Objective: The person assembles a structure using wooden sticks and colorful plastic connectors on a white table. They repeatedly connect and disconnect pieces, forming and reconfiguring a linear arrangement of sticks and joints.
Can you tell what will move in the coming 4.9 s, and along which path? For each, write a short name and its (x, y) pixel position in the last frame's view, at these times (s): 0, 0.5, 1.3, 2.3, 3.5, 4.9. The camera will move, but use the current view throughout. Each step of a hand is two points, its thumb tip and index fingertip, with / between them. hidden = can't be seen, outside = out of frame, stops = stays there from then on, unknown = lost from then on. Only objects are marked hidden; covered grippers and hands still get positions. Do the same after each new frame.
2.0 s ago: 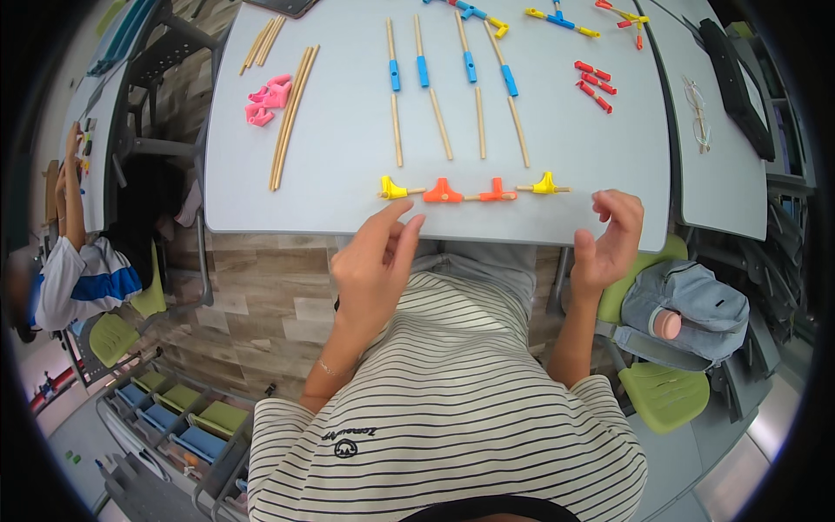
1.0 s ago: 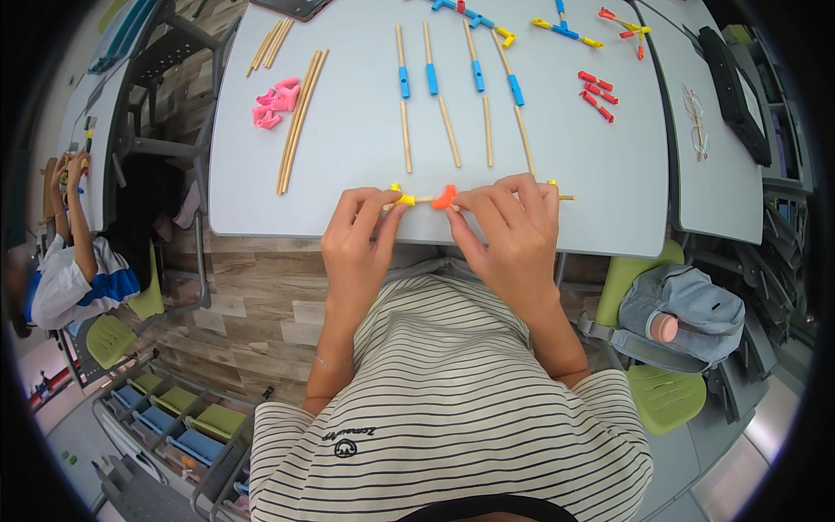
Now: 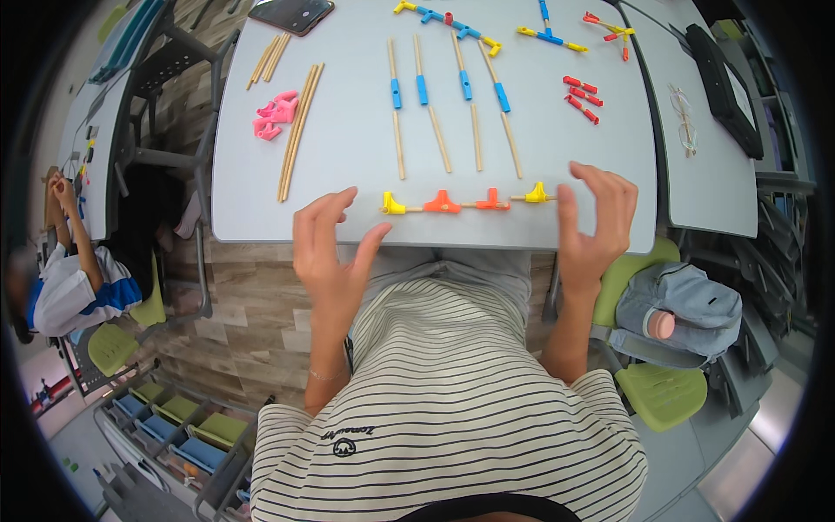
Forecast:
blue, yellow and red crossbar assembly: (447, 21) (447, 21) (435, 15) (424, 11) stops
wooden stick: (393, 59) (393, 59) (396, 60) hidden (391, 57) (382, 75)
blue tube connector: (395, 94) (395, 94) (396, 99) (396, 99) (396, 93) (412, 93)
blue tube connector: (502, 98) (502, 98) (502, 98) (505, 86) (493, 78) (493, 78)
left hand: (376, 219)/(355, 191) (382, 90)/(376, 74) (397, 56)/(381, 60) (406, 50)/(398, 46) (354, 13)/(367, 11) (382, 53)/(363, 78)
right hand: (554, 186)/(571, 170) (555, 123)/(550, 112) (489, 22)/(494, 23) (487, 53)/(496, 49) (519, 69)/(521, 68) (400, 87)/(420, 78)

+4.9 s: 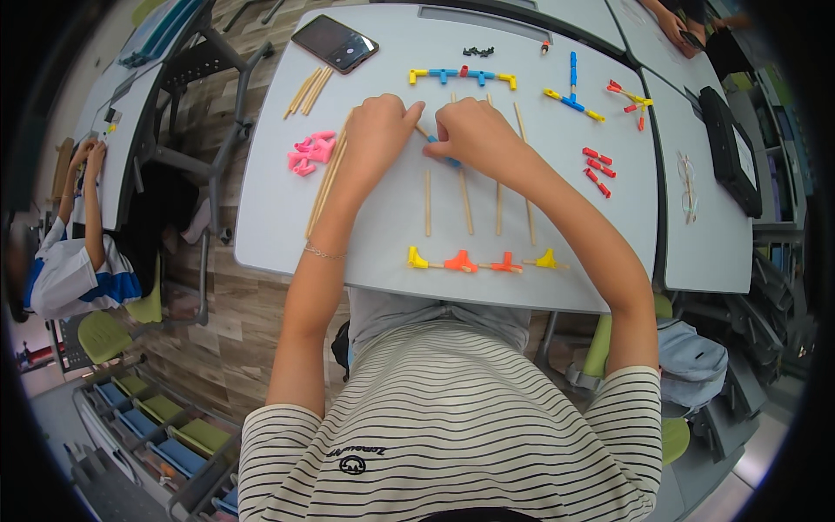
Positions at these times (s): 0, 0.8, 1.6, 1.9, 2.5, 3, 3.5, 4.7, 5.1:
wooden stick: (417, 129) (403, 65) (403, 97) (405, 97) (409, 99) (408, 111) (412, 127) stops
blue tube connector: (444, 151) hidden (413, 131) (413, 133) (418, 130) (422, 149) stops
wooden stick: (453, 99) (453, 99) (453, 99) (453, 99) (453, 99) (456, 125) (456, 112) (430, 57) (448, 57)
blue tube connector: (456, 155) (456, 155) hidden hidden hidden (459, 155) (460, 148) (465, 104) (467, 117)
left hand: (419, 106)/(397, 128) (404, 62)/(421, 72) (421, 100)/(399, 110) (422, 96)/(396, 104) (417, 109)/(397, 115) (419, 99)/(398, 108) (416, 96)/(397, 101) (435, 61)/(451, 72) (450, 62)/(462, 69)
right hand: (433, 144)/(452, 137) (418, 88)/(415, 111) (421, 136)/(424, 123) (418, 138)/(430, 133) (417, 144)/(427, 135) (443, 116)/(468, 121) (456, 136)/(475, 146) (449, 76)/(443, 102) (461, 90)/(442, 97)

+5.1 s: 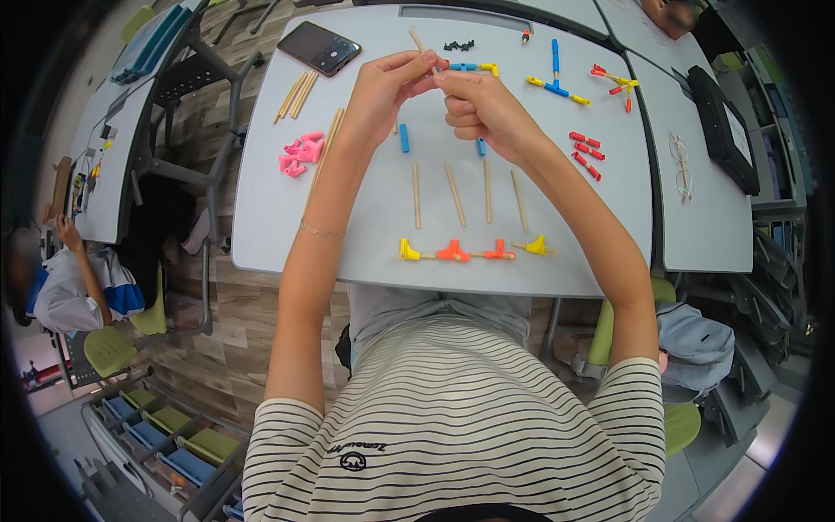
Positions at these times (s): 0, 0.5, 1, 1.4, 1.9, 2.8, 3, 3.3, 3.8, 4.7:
wooden stick: (423, 50) (424, 101) (429, 102) (425, 100) (428, 104) (443, 95) stops
blue tube connector: (448, 108) (453, 120) (445, 147) stops
wooden stick: (466, 100) (466, 100) (466, 100) (466, 100) (466, 100) (452, 74) (453, 86) (464, 104) (467, 106) (474, 108)
blue tube connector: (481, 147) hidden hidden hidden (480, 145) (504, 133) (510, 130) (493, 122) (486, 121) (480, 134)
left hand: (429, 56)/(441, 63) (429, 97)/(414, 111) (432, 99)/(412, 111) (435, 100)/(411, 111) (434, 88)/(417, 95) (454, 73)/(462, 82) (457, 79)/(457, 92) (471, 90)/(452, 103) (470, 91)/(451, 102) (448, 81)/(440, 102)
right hand: (441, 83)/(424, 91) (452, 131)/(447, 103) (444, 119)/(445, 101) (430, 135)/(443, 112) (469, 133)/(501, 142) (469, 100)/(449, 110) (487, 105)/(476, 93) (487, 127)/(485, 106) (476, 123)/(483, 111) (492, 117)/(507, 117)

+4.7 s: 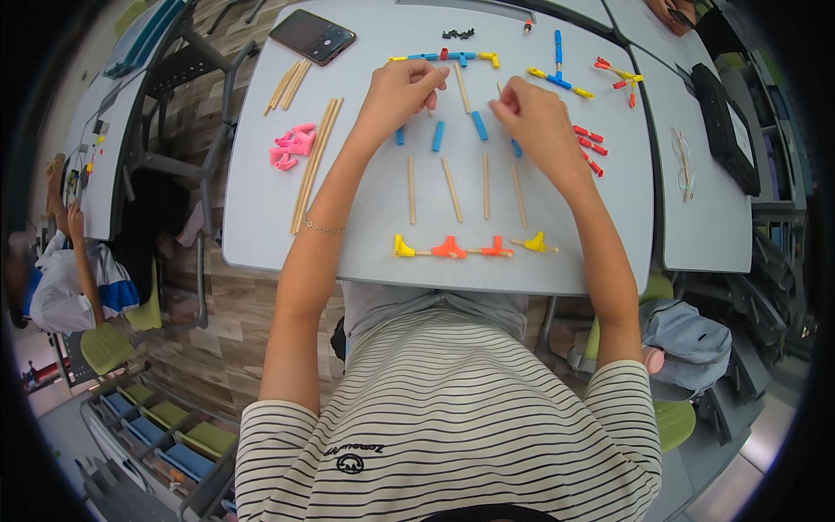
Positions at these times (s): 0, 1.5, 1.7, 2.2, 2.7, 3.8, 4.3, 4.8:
wooden stick: (501, 95) (516, 70) (519, 72) (531, 67) (531, 54) (502, 89) (514, 93) (505, 93)
blue tube connector: (515, 146) hidden hidden hidden hidden (526, 121) (519, 122) (511, 130)
left hand: (449, 71)/(441, 92) (516, 64)/(520, 74) (520, 64)/(523, 79) (534, 64)/(531, 76) (535, 50)/(532, 66) (512, 88)/(491, 97) (521, 87)/(495, 96) (376, 237)/(371, 209)
right hand: (494, 109)/(510, 109) (525, 86)/(506, 89) (526, 84)/(507, 88) (524, 82)/(502, 88) (530, 79)/(511, 80) (507, 127)/(520, 98) (507, 120)/(517, 99) (525, 104)/(537, 93)

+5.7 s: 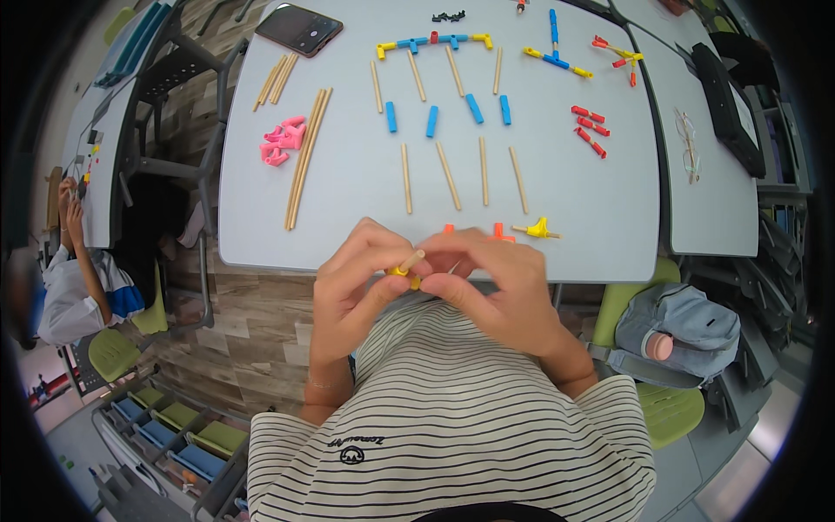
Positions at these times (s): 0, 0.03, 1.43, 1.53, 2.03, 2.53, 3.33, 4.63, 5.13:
yellow plastic connector: (406, 275) (409, 279) (461, 308) (460, 305) (430, 248) (396, 228) (406, 250) (399, 229) (400, 236)
short wooden peg: (412, 260) (418, 263) (501, 268) (499, 265) (649, 216) (446, 261) hidden (599, 271) (622, 223)
short wooden peg: (431, 291) (431, 294) (459, 348) (458, 345) (440, 274) (417, 217) (431, 248) (587, 293) (611, 251)
left hand: (417, 282)/(420, 262) (418, 286)/(423, 265) (453, 278)/(480, 310) (452, 275)/(485, 304) (417, 224)/(440, 248) (397, 239)/(404, 224) (399, 261)/(405, 231) (396, 238)/(402, 223) (402, 242)/(401, 229)
right hand: (426, 280)/(426, 250) (431, 271)/(434, 240) (477, 282)/(478, 269) (483, 272)/(477, 265) (694, 199)/(654, 206) (437, 262)/(427, 246) (429, 248)/(429, 241) (604, 278)/(599, 263) (631, 227)/(620, 222)

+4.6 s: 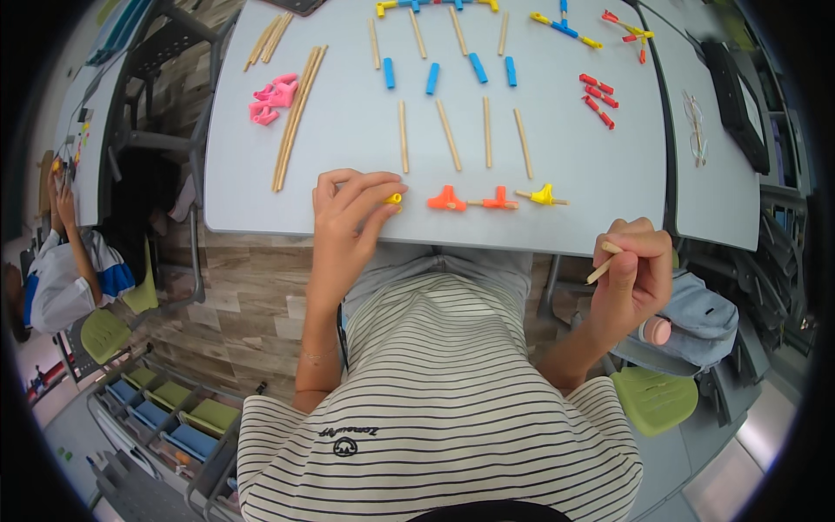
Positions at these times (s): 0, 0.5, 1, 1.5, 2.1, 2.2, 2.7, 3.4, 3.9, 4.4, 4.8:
short wooden peg: (612, 248) (636, 200) (475, 262) (374, 212) (385, 203) (388, 203) (357, 183) (392, 200) (390, 205) stops
short wooden peg: (599, 271) (623, 229) (490, 285) (409, 208) (388, 204) (393, 204) (422, 193) (436, 234) (429, 243) (432, 252) (433, 233)
left hand: (391, 208)/(398, 192) (397, 213)/(396, 198) (398, 250)/(387, 218) (366, 212)/(376, 210) (371, 194)/(380, 187) (376, 191)/(386, 183) (358, 192)/(360, 183) (383, 204)/(385, 196) (381, 206)/(386, 201) (394, 207)/(392, 199) (395, 207)/(393, 201)
right hand: (620, 255)/(612, 239) (649, 202)/(636, 197) (485, 257)/(484, 250) (395, 220)/(401, 186) (379, 179)/(381, 168) (379, 176)/(382, 169) (422, 168)/(426, 161) (434, 211)/(437, 204) (426, 224)/(429, 216) (432, 234)/(432, 227) (444, 218)/(442, 211)

